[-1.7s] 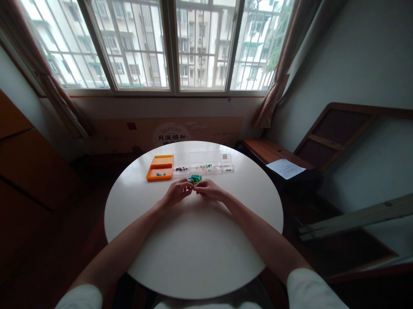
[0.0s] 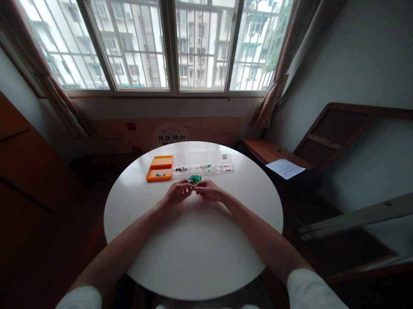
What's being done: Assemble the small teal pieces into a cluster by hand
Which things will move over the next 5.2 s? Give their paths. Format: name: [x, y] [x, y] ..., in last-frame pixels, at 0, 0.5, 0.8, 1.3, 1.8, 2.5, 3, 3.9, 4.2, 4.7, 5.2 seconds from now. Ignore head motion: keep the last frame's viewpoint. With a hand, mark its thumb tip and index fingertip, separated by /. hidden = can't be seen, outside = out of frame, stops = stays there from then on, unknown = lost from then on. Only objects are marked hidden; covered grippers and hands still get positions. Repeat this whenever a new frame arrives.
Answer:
small teal piece: [193, 188] [193, 188] [193, 188] [192, 187] [192, 186] [192, 187] [191, 187] [191, 185] [191, 185] [176, 176] [165, 175]
left hand: [192, 190]/[195, 189] [191, 190]/[194, 189] [191, 190]/[194, 190] [191, 188]/[194, 188] [191, 187]/[194, 187] [192, 188]/[193, 187] [191, 187]/[191, 185] [191, 186]/[190, 185] [191, 186]/[190, 186] [176, 175]/[176, 174] [168, 174]/[166, 169]

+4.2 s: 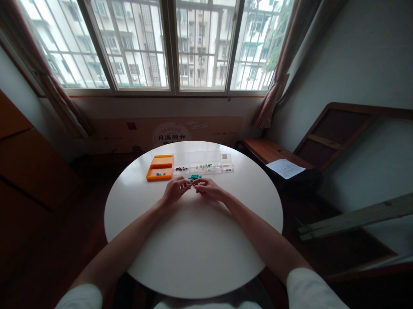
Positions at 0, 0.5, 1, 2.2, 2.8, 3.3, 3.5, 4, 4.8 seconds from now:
small teal piece: [191, 185] [176, 176] [165, 175] [162, 174] stops
left hand: [191, 186]/[191, 185] [177, 175]/[176, 174] [168, 173]/[166, 168] [184, 187]/[186, 185] [185, 186]/[186, 186] [195, 187]/[193, 188] stops

